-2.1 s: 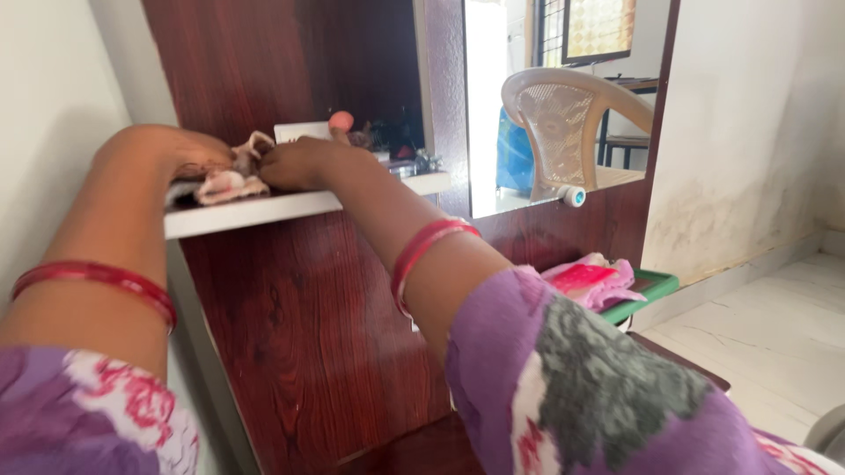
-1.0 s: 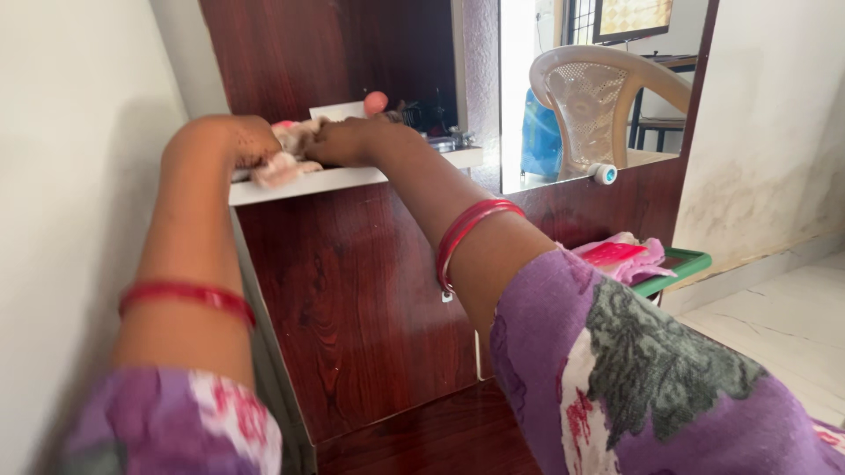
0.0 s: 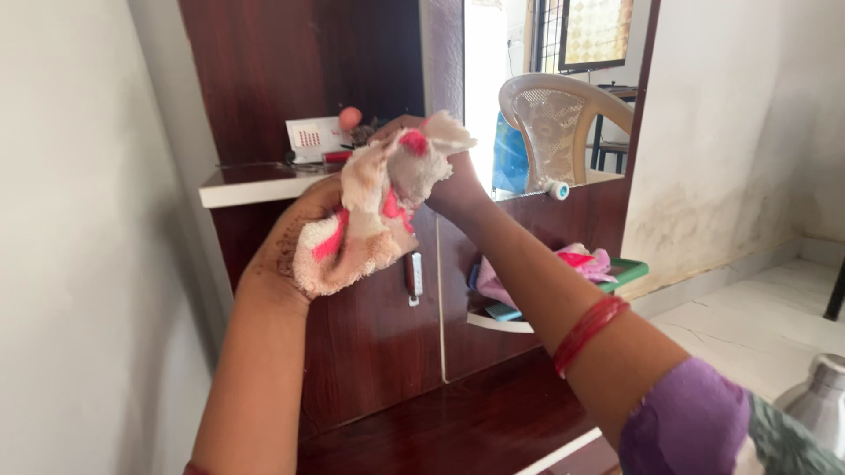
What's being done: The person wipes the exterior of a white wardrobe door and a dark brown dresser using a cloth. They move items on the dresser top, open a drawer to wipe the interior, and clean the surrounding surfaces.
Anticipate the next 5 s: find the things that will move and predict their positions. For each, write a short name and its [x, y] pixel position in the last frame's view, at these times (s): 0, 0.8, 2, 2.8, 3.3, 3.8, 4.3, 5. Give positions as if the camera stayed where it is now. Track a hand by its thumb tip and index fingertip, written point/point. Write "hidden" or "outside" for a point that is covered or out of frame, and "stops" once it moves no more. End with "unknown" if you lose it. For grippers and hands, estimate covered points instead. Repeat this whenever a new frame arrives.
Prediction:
cream and pink cloth: [376, 198] [426, 246] [781, 258] [651, 423] [651, 405] [603, 396] [536, 375] [530, 387]
small dark plastic case: hidden [435, 416] [435, 416] [435, 416] [425, 411] [404, 249] [292, 150] hidden
left hand: [355, 178]/[386, 169] [427, 225]/[434, 215] [493, 401]/[471, 422] [484, 343]/[487, 355] [417, 436]/[435, 403] [391, 257]/[386, 230] [316, 174]/[300, 156] [423, 209]/[417, 196]
right hand: [387, 159]/[382, 137] [433, 279]/[443, 208] [612, 305]/[590, 283] [598, 382]/[592, 368] [586, 351]/[582, 340] [537, 339]/[535, 335] [484, 310]/[483, 306] [477, 330]/[475, 322]

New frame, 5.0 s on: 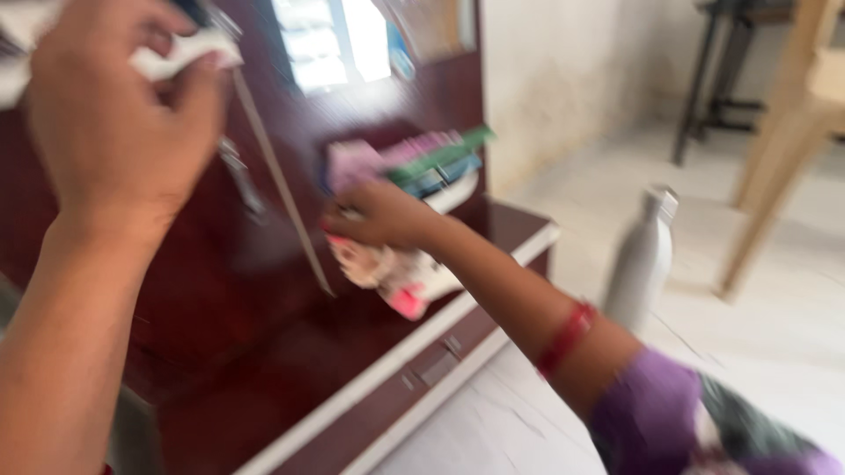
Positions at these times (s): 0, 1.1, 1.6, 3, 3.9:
cream and pink cloth: [389, 274] [542, 425] [517, 431] [397, 194] [347, 238]
left hand: [182, 82]/[159, 61] outside outside outside [369, 143]/[351, 120]
right hand: [324, 228]/[328, 223] [491, 416]/[493, 407] [467, 424]/[470, 413] [303, 132]/[319, 131] [374, 103]/[336, 127]

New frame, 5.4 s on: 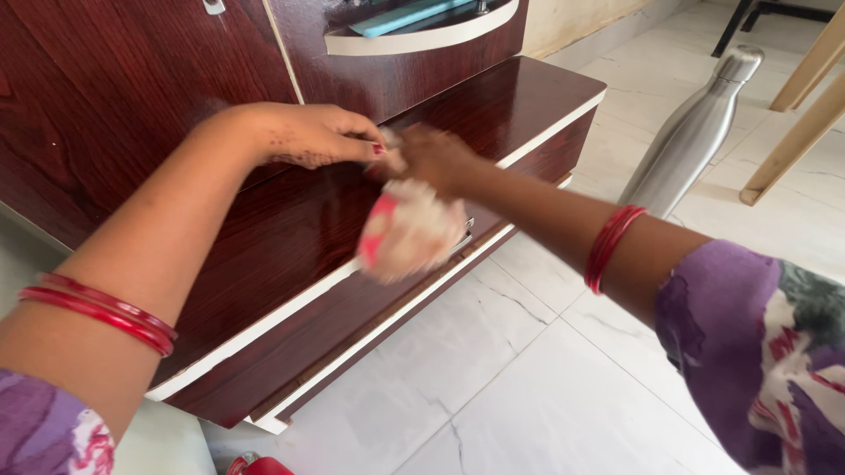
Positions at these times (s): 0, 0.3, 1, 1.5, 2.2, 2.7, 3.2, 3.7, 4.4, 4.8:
cream and pink cloth: [407, 224] [294, 310] [397, 232] [270, 321] [278, 288] [472, 144] [638, 281] outside outside outside
red plug-in mosquito repellent with clear bottle: [260, 467] [260, 467] [260, 467] [260, 467] [260, 467] [260, 467] [260, 467] [260, 467] [255, 473] [251, 451]
left hand: [382, 160]/[382, 150] [375, 116]/[373, 107] [344, 114]/[321, 144] [314, 87]/[309, 106] [293, 60]/[287, 67] [430, 79]/[428, 91] [389, 176]/[393, 172] [242, 353]/[231, 363] [251, 357]/[239, 364] [249, 361]/[240, 369]
right hand: [370, 177]/[384, 162] [268, 245]/[228, 241] [392, 174]/[366, 140] [268, 274]/[253, 261] [305, 325]/[268, 277] [471, 111]/[460, 73] [579, 237]/[566, 229] [433, 389]/[398, 331] outside outside/[238, 449]

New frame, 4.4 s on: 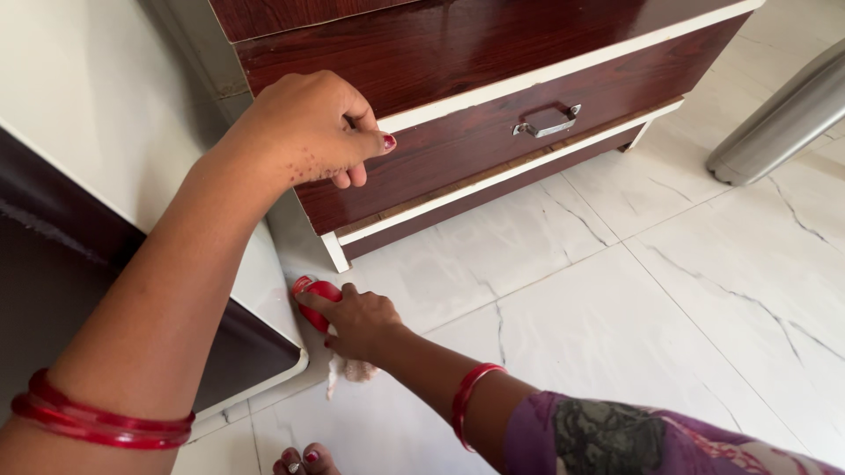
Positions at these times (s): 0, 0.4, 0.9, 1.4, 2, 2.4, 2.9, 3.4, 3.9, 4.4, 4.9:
cream and pink cloth: [350, 368] [323, 333] [315, 328] [317, 337] [345, 350] [417, 314] [417, 314] [417, 314] [417, 314] [397, 341] [522, 203]
red plug-in mosquito repellent with clear bottle: [316, 300] [315, 281] [302, 267] [300, 261] [313, 294] [305, 294] [322, 311] [321, 304] [306, 285] stops
left hand: [387, 145]/[368, 155] [387, 145]/[371, 158] [388, 142]/[369, 159] [383, 143]/[374, 160] [385, 141]/[377, 150] [379, 137]/[371, 147] [379, 143]/[372, 147] [372, 141]/[369, 148] [378, 144]/[371, 152] [366, 126]/[363, 133] outside
right hand: [326, 352]/[299, 295] [307, 306]/[312, 269] [312, 291]/[312, 254] [321, 320]/[289, 277] [337, 336]/[324, 304] [309, 331]/[304, 277] [322, 307]/[321, 283] [308, 326]/[337, 285] [325, 312]/[327, 265] [421, 366]/[400, 312] [490, 194]/[495, 188]

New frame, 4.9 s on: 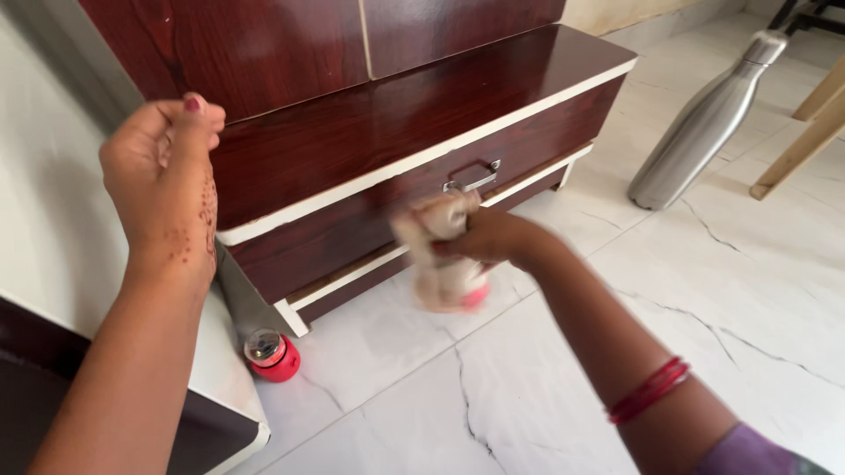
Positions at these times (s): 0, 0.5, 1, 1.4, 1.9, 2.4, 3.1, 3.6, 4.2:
cream and pink cloth: [442, 257] [239, 169] [514, 115] [467, 122] [592, 85] [630, 95] [578, 125] [594, 122] [614, 98]
left hand: [197, 92]/[217, 112] [112, 110]/[171, 107] [275, 122]/[282, 119] [446, 56]/[430, 60] [525, 136]/[518, 82] [504, 133]/[527, 79] [506, 131]/[534, 79] [516, 129]/[539, 82] [506, 132]/[532, 84]
right hand: [434, 245]/[440, 238] [256, 226]/[230, 144] [521, 140]/[510, 102] [472, 132]/[452, 115] [582, 86]/[578, 98] [592, 109]/[609, 110] [528, 156]/[529, 154] [561, 136]/[566, 137] [568, 127]/[573, 135]

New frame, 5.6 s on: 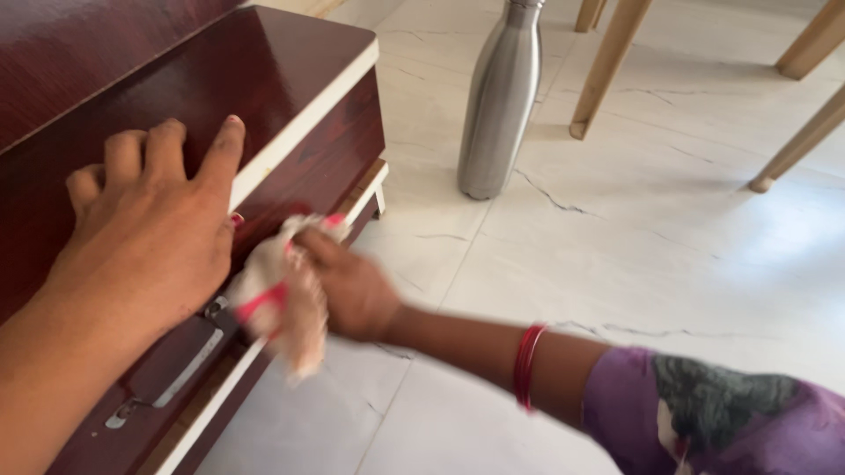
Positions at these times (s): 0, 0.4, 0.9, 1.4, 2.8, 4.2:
cream and pink cloth: [284, 290] [330, 243] [392, 164] [385, 151] outside outside
left hand: [227, 223]/[225, 128] [226, 221]/[227, 132] [230, 225]/[231, 131] [242, 222]/[243, 123] [66, 449]/[44, 271] [13, 445]/[37, 268]
right hand: [319, 277]/[309, 242] [322, 278]/[309, 237] [358, 210]/[361, 169] [343, 184]/[337, 162] outside outside

